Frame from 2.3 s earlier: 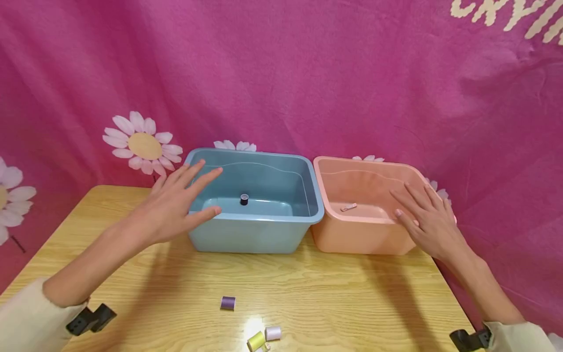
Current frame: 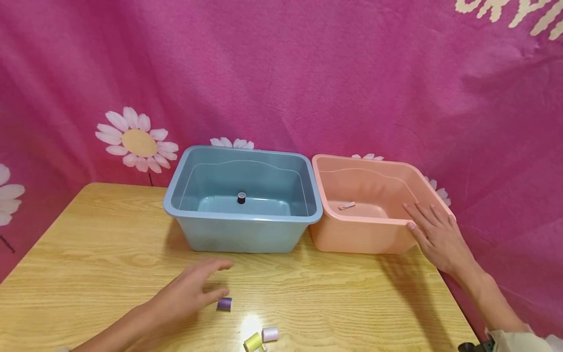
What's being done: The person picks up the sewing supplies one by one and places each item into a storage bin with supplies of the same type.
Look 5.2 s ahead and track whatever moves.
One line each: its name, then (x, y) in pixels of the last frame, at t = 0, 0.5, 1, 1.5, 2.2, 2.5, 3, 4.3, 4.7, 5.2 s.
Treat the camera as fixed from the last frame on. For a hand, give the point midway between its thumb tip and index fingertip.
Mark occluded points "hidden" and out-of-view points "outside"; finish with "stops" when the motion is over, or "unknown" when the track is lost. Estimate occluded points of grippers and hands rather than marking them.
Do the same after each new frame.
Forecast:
purple thread spool: (224, 304) (224, 304) (224, 304) (224, 304) (225, 303) (224, 304) (225, 302) (221, 278) (222, 267) (224, 249)
left hand: (238, 271) (241, 290) (237, 296) (236, 297) (235, 299) (235, 298) (236, 298) (231, 277) (233, 266) (232, 250)

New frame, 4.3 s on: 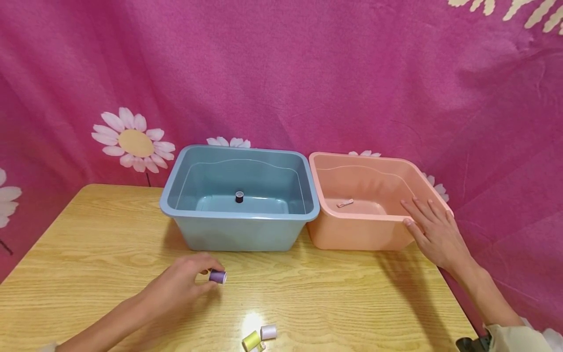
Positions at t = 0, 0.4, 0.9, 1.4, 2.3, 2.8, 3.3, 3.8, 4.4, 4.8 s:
purple thread spool: (217, 277) (218, 265) (220, 247) (213, 224) (215, 197) (219, 188) (225, 186) (232, 188) (234, 188) (238, 188)
left hand: (228, 275) (229, 264) (228, 248) (221, 226) (223, 201) (227, 193) (233, 190) (239, 191) (242, 191) (244, 190)

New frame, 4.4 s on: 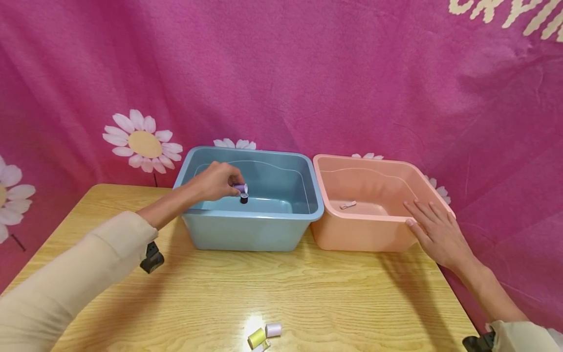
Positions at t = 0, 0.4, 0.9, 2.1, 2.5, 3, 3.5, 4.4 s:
purple thread spool: (240, 188) (244, 188) (243, 185) (239, 199) (239, 202) (239, 201) (239, 201) (238, 208)
left hand: (247, 191) (250, 191) (248, 187) (245, 200) stops

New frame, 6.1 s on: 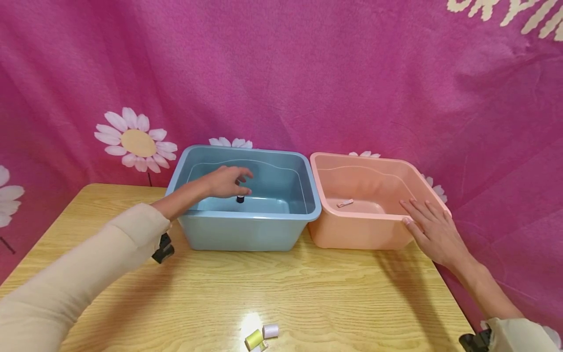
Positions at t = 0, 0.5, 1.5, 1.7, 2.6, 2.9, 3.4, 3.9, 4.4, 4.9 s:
left hand: (257, 185) (261, 186) (273, 210) (274, 220) (271, 267) (271, 280) (271, 293) (269, 308) (266, 320) (264, 331)

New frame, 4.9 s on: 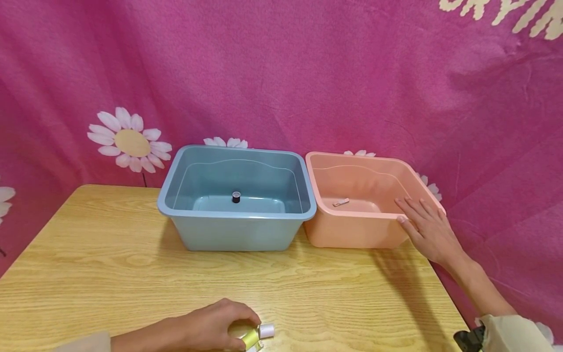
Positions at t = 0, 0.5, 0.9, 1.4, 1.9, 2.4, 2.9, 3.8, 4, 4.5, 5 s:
yellow thread spool: (250, 339) (250, 340) (249, 340) (249, 339) (248, 330) (249, 315) (250, 282) (249, 250) (250, 245) (252, 230) (249, 212)
left hand: (259, 330) (258, 333) (259, 333) (257, 334) (255, 324) (258, 311) (256, 279) (253, 249) (254, 245) (255, 231) (254, 215)

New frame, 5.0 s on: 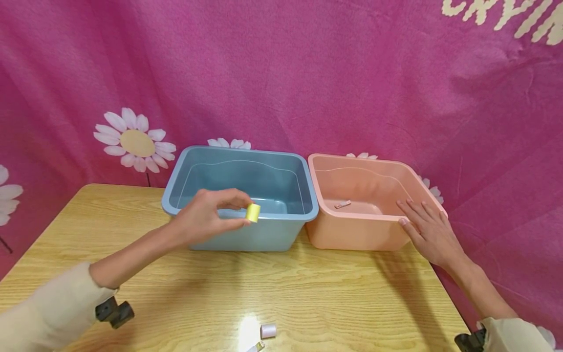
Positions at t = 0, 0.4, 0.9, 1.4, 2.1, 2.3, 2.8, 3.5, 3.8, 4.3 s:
yellow thread spool: (252, 212) (251, 202) (250, 194) (251, 189) (254, 185) (256, 185) (258, 185) (256, 192) stops
left hand: (257, 215) (254, 205) (254, 196) (255, 192) (258, 189) (259, 188) (264, 188) (261, 194) stops

